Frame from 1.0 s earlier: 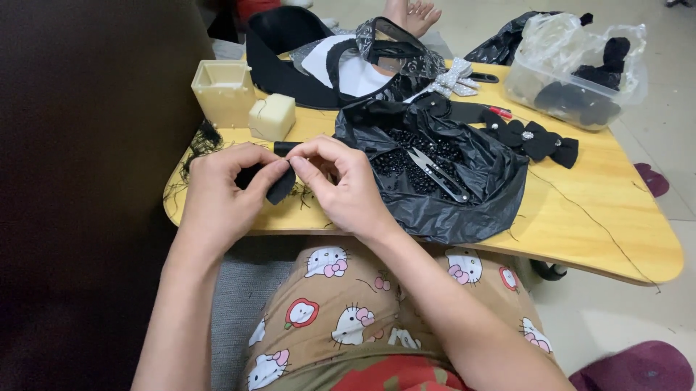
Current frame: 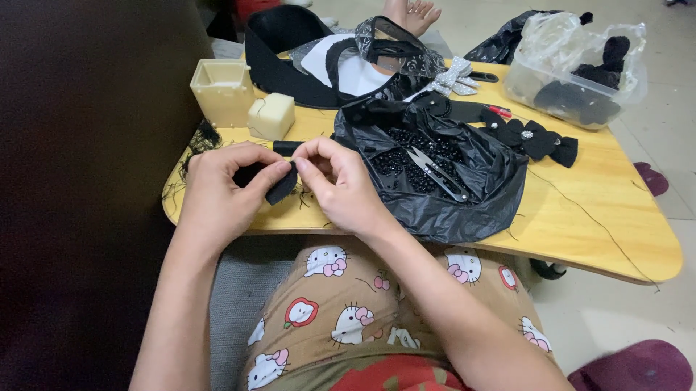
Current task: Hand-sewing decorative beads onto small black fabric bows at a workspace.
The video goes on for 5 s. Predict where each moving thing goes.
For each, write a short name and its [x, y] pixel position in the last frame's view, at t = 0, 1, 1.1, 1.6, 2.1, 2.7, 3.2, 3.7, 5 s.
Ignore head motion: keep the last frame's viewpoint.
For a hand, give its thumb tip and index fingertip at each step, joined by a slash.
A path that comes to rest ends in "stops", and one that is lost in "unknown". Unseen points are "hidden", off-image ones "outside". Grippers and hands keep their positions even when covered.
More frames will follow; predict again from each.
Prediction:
small black fabric bow: [273, 181] [260, 185] [255, 184] [271, 179] [274, 186] [271, 183] [266, 183] stops
left hand: [280, 168]/[288, 171] [272, 175]/[278, 174] [265, 172]/[270, 172] [273, 171]/[283, 171] [279, 175]/[286, 176] [275, 175]/[285, 171] [273, 177]/[281, 179] [278, 176]/[284, 179] [277, 170]/[277, 172]

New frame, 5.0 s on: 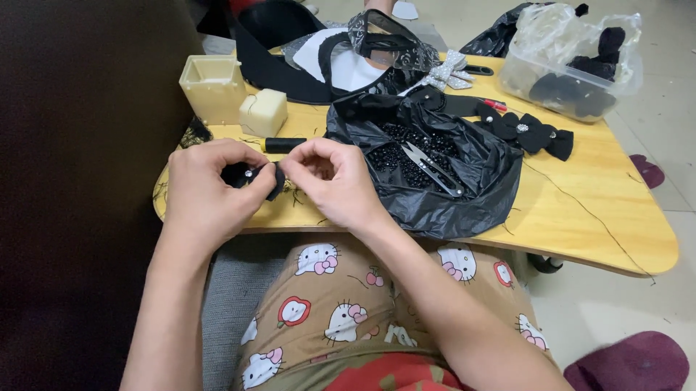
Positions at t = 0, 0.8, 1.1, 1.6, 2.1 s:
small black fabric bow: [253, 178] [243, 170] [240, 170] [250, 168] [264, 161]
left hand: [267, 168]/[267, 170] [249, 159]/[255, 161] [247, 159]/[252, 159] [258, 153]/[263, 154] [247, 136]/[265, 155]

